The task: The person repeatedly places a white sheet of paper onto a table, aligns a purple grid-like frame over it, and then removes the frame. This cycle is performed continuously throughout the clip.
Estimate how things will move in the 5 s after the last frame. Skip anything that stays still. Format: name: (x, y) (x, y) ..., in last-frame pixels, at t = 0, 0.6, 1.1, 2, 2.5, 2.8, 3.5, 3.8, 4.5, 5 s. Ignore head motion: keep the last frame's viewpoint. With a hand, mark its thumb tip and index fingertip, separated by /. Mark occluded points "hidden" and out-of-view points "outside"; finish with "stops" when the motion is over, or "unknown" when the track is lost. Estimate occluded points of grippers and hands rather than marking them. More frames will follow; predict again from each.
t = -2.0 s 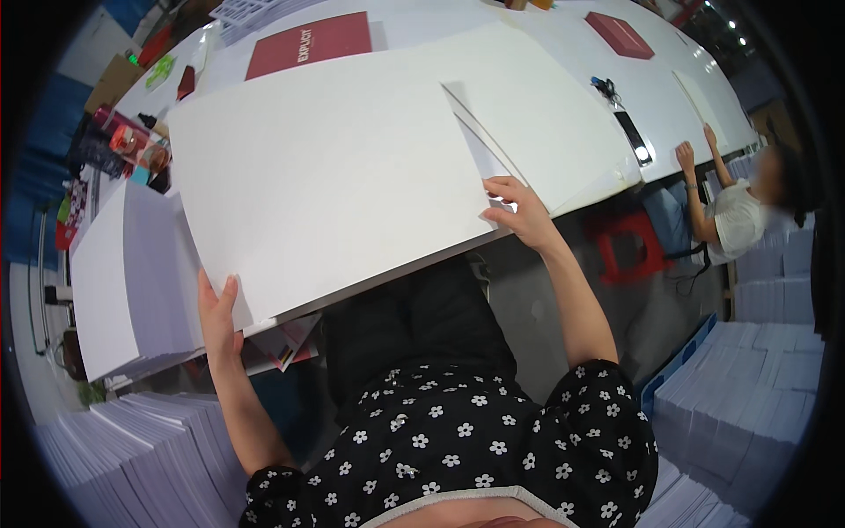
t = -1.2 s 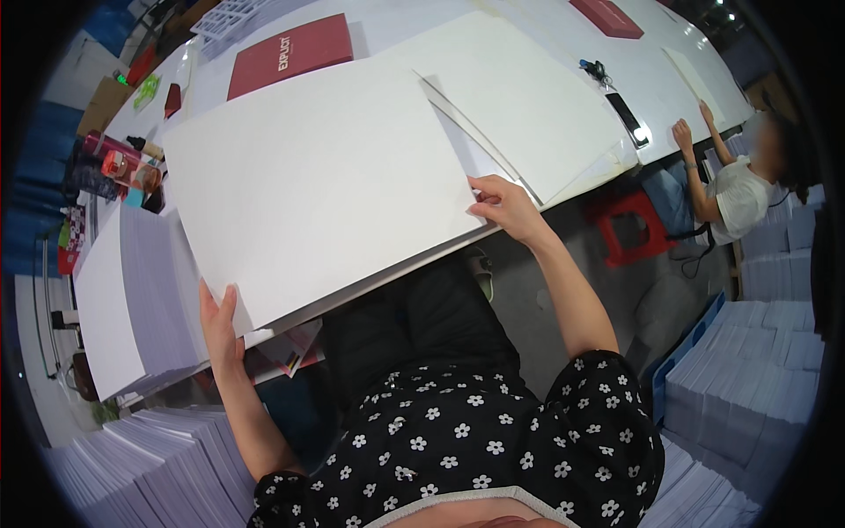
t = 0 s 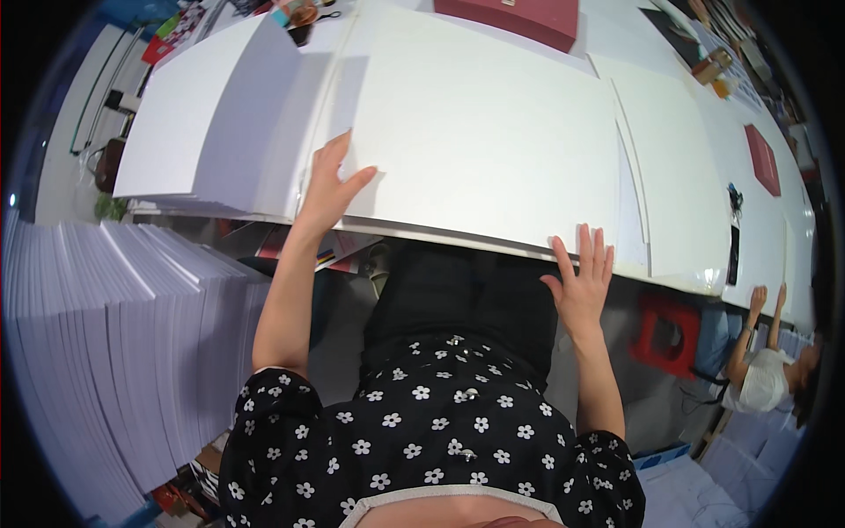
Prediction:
left hand: (370, 170)/(358, 130) (369, 162)/(368, 131) (375, 163)/(367, 133) (360, 165)/(354, 137) (352, 164)/(347, 135) (352, 167)/(345, 137) (371, 174)/(364, 141) (379, 172)/(369, 136) (357, 159)/(358, 146) (370, 166)/(362, 150)
right hand: (548, 278)/(555, 238) (539, 276)/(558, 235) (463, 273)/(465, 223) (516, 254)/(549, 217) (590, 200)/(603, 184) (585, 125)/(594, 116) (526, 92)/(543, 70) (411, 72)/(419, 45) (419, 268)/(384, 227) (623, 185)/(645, 167)

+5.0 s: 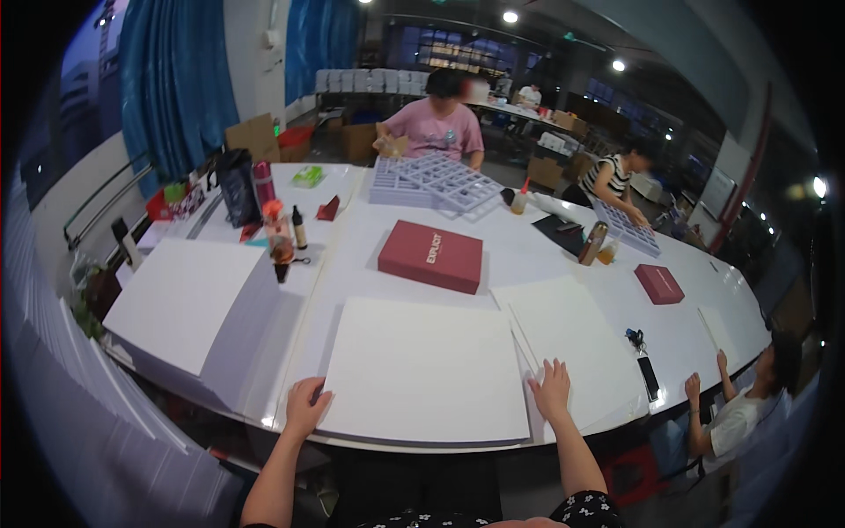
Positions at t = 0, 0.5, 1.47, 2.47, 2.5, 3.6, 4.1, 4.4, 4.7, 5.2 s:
purple grid frame: (446, 181) (446, 181) (446, 181) (428, 252) (426, 252) (417, 361) (426, 372) stops
left hand: (329, 395)/(323, 382) (311, 384)/(313, 380) (311, 381)/(307, 370) (313, 382)/(310, 373) (312, 383)/(309, 374) (311, 372)/(309, 368) (315, 435)/(306, 411) (316, 431)/(307, 410) (312, 433)/(304, 415) (283, 414)/(280, 397)
right hand: (530, 382)/(546, 361) (529, 394)/(546, 378) (538, 395)/(551, 380) (430, 292)/(429, 249) (430, 292)/(428, 249) (459, 443)/(444, 408) (522, 450)/(545, 421) (512, 453)/(531, 427) (512, 454)/(528, 430) (560, 430)/(575, 419)

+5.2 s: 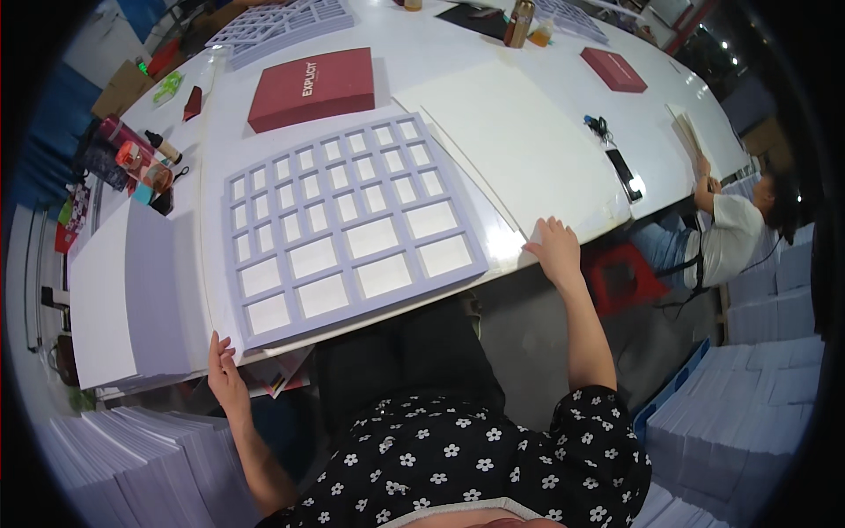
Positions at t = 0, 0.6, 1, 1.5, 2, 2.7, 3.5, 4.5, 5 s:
large white sheet: (522, 145) (533, 167) (516, 151) (331, 202) (323, 210) (327, 210) (327, 210) (339, 215) (348, 224)
left hand: (223, 350)/(214, 332) (217, 344)/(214, 328) (230, 327)/(229, 308) (189, 319)/(208, 293) (226, 314)/(220, 292) (227, 308)/(221, 287) (234, 309)/(224, 287) (253, 309)/(230, 279) (250, 305)/(235, 278)
right hand: (528, 245)/(543, 229) (575, 278)/(581, 277) (582, 235)/(578, 228) (488, 247)/(477, 221) (477, 251)/(473, 220) (477, 255)/(472, 228) (444, 308)/(437, 273) (451, 298)/(441, 271) (453, 295)/(443, 269)

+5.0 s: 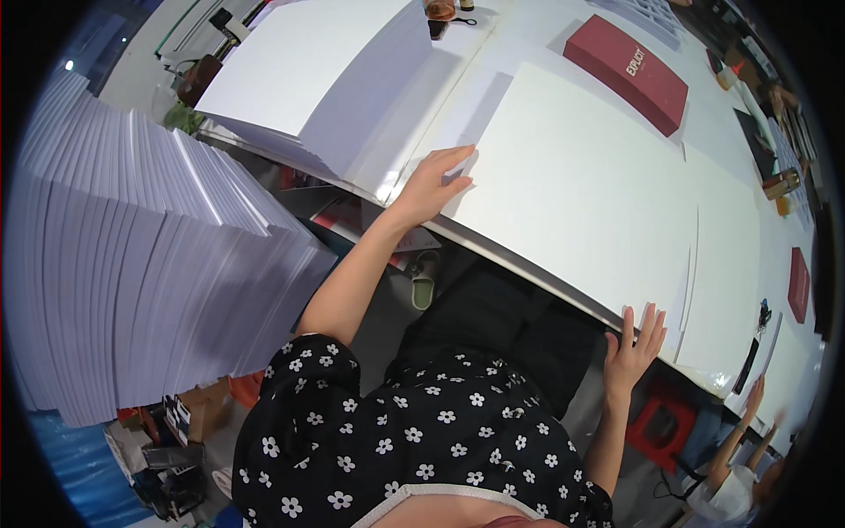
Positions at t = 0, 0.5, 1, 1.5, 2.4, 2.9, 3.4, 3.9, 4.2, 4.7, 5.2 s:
left hand: (469, 180)/(473, 146) (470, 181)/(472, 155) (472, 182)/(470, 157) (454, 176)/(457, 151) (447, 179)/(449, 151) (469, 187)/(470, 158) (474, 189)/(475, 163) (466, 177)/(473, 159) (459, 167)/(466, 156) (418, 123)/(418, 131) (409, 126)/(408, 127)

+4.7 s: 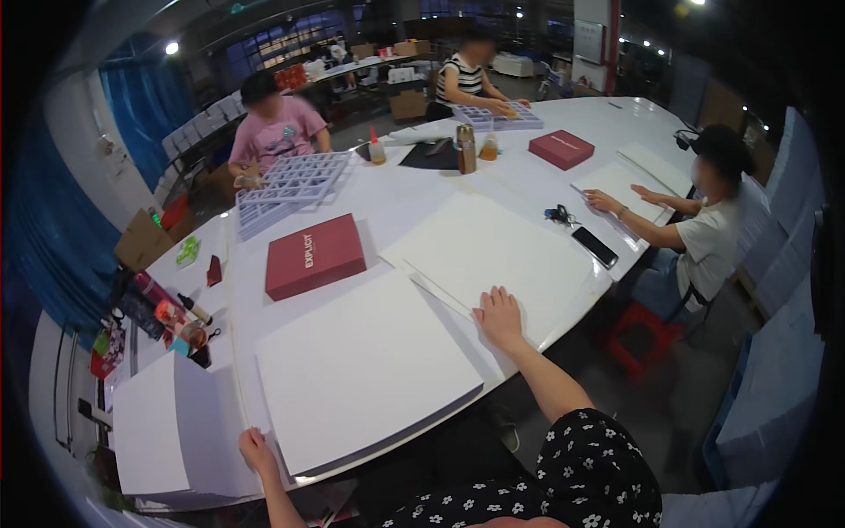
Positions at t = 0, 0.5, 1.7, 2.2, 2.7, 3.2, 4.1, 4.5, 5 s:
purple grid frame: (296, 181) (296, 181) (296, 181) (296, 181) (296, 181) (296, 181) (338, 237) (354, 292) (355, 361)
left hand: (249, 427)/(256, 430) (248, 432)/(250, 433) (258, 432)/(251, 429) (258, 432)/(251, 429) (265, 433)/(255, 428) (270, 432)/(260, 427) (272, 433)/(263, 427) (272, 429)/(262, 424) (255, 428)/(252, 423)
right hand: (477, 309)/(487, 293) (479, 309)/(487, 294) (480, 309)/(488, 294) (480, 309)/(489, 295) (487, 307)/(492, 293) (444, 277)/(445, 255) (335, 286)/(304, 248) (381, 361)/(331, 315) (394, 432)/(356, 391)

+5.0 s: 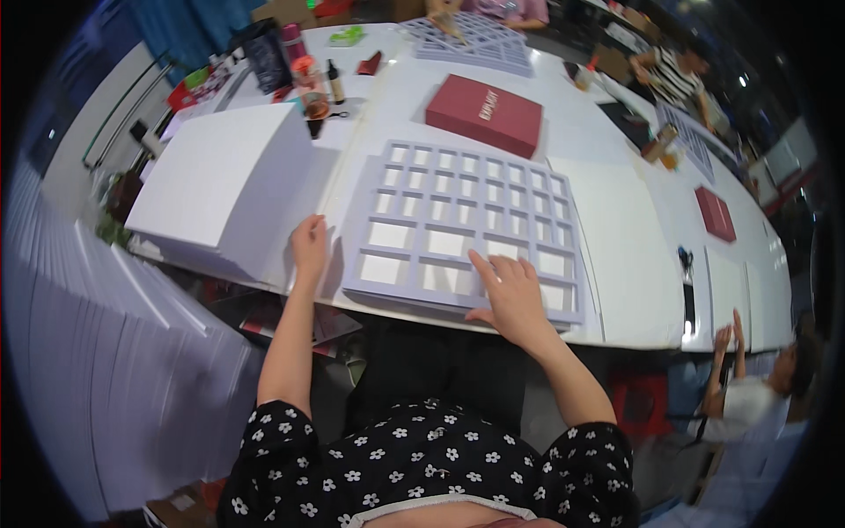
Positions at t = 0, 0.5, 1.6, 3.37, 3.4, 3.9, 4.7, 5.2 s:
large white sheet: (627, 251) (627, 251) (629, 249) (491, 207) (494, 208) (488, 221) (487, 232) (479, 234)
purple grid frame: (469, 227) (484, 236) (456, 317) (456, 317) (456, 317) (456, 317) (456, 317) hidden
left hand: (324, 224)/(322, 218) (346, 302)/(337, 277) (305, 280)/(303, 260) (329, 250)/(330, 227) (336, 251)/(335, 226) (340, 260)/(332, 227) (341, 265)/(336, 235) (347, 273)/(340, 245)
right hand: (473, 315)/(478, 255) (545, 350)/(578, 321) (601, 331)/(609, 327) (579, 298)/(580, 282) (579, 297)/(582, 282) (572, 304)/(575, 287) stops

